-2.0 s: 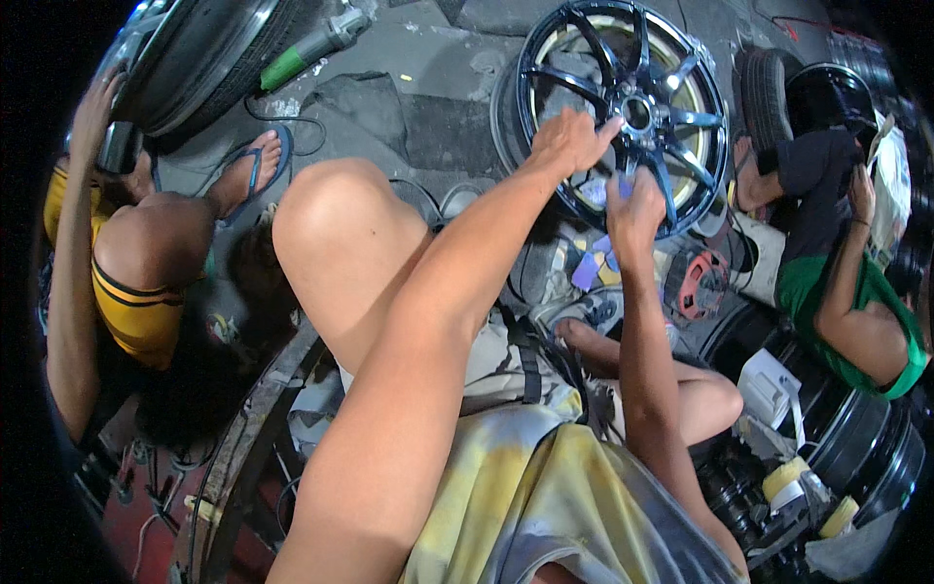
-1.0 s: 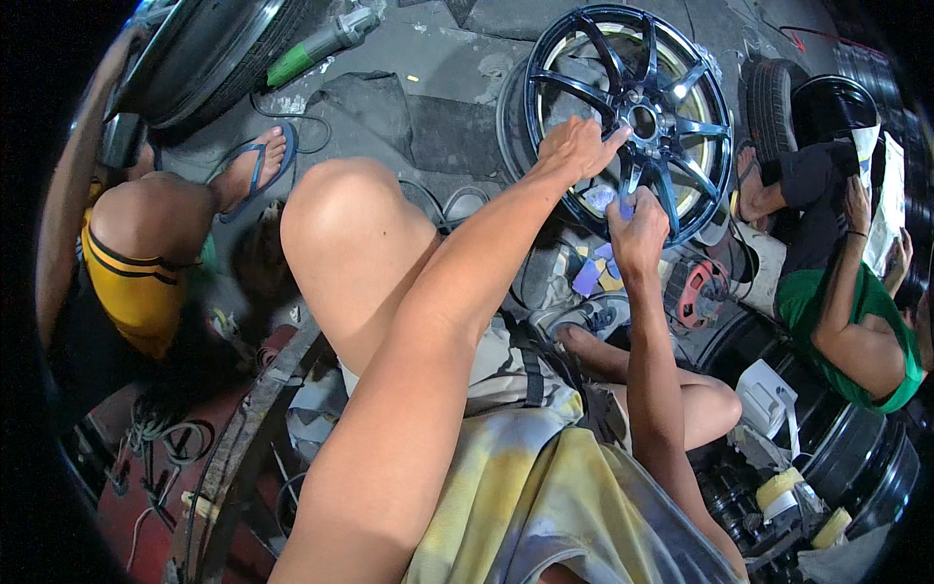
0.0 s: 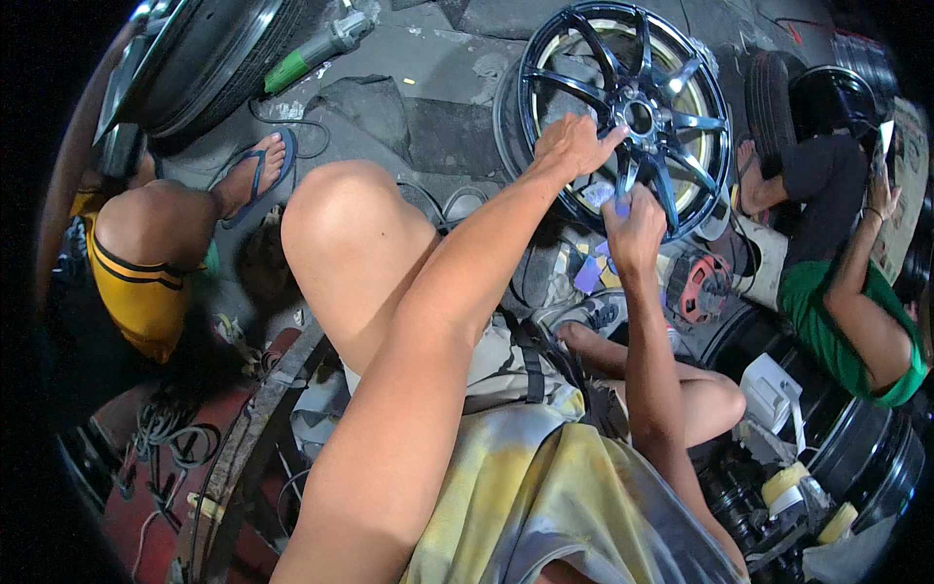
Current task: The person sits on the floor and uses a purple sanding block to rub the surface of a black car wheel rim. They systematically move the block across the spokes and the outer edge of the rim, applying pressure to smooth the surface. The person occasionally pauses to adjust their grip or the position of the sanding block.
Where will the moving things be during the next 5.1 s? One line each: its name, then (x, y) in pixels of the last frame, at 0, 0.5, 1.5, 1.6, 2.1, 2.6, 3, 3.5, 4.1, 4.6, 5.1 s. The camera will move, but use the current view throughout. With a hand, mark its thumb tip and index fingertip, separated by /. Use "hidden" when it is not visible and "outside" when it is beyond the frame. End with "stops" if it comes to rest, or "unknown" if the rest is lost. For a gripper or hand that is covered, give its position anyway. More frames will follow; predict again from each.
purple sanding pad: (622, 206) (633, 215) (631, 218) (635, 208) (638, 203) (631, 196) (689, 265) (666, 254) (639, 237) (623, 246) (630, 252)
left hand: (627, 134)/(583, 140) (628, 137)/(582, 142) (624, 134)/(580, 141) (625, 134)/(581, 141) (625, 135)/(579, 142) (617, 124)/(575, 138) (617, 144)/(615, 128) (596, 222)/(619, 189) (599, 262)/(583, 248) (617, 229)/(609, 231) (632, 242)/(630, 230)
right hand: (614, 193)/(627, 198) (621, 199)/(632, 215) (621, 191)/(632, 208) (622, 188)/(635, 205) (624, 183)/(634, 200) (622, 179)/(634, 197) (686, 241)/(682, 255) (662, 247)/(665, 252) (639, 243)/(641, 239) (624, 249)/(629, 252) (636, 253)/(635, 249)

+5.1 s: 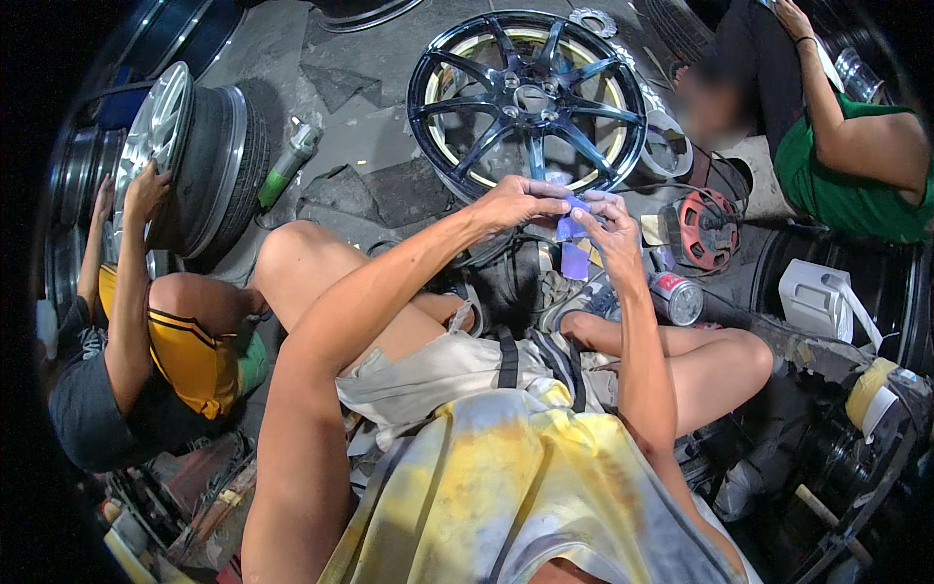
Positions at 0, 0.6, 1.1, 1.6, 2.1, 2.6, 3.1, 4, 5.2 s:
purple sanding pad: (574, 215) (569, 216) (582, 213) (579, 207) (550, 190) (544, 165) (544, 168) (543, 191) (544, 192)
left hand: (566, 203)/(569, 196) (562, 198)/(562, 203) (514, 175)/(534, 144) (512, 161)/(538, 134) (488, 132)/(475, 128) (508, 145)/(477, 153) stops
right hand: (576, 212)/(578, 210) (576, 210)/(578, 203) (577, 218)/(583, 205) (580, 222)/(582, 198) (553, 210)/(554, 185) (548, 181)/(544, 164) (548, 182)/(543, 162) (550, 202)/(542, 181) (550, 193)/(541, 167)

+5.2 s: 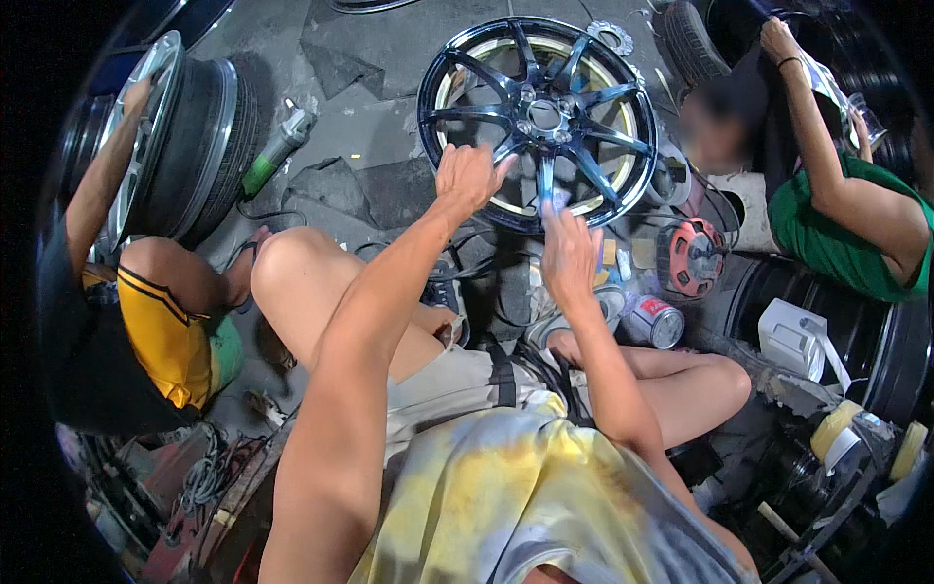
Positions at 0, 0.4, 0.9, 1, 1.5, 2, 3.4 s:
purple sanding pad: (549, 207) (556, 186) (547, 202) (549, 193) (546, 202) (551, 155) (554, 212)
right hand: (555, 209)/(549, 182) (558, 202)/(553, 182) (555, 220)/(548, 194) (556, 211)/(549, 185) (559, 218)/(551, 194) (559, 182)/(552, 163) (554, 222)/(553, 203)

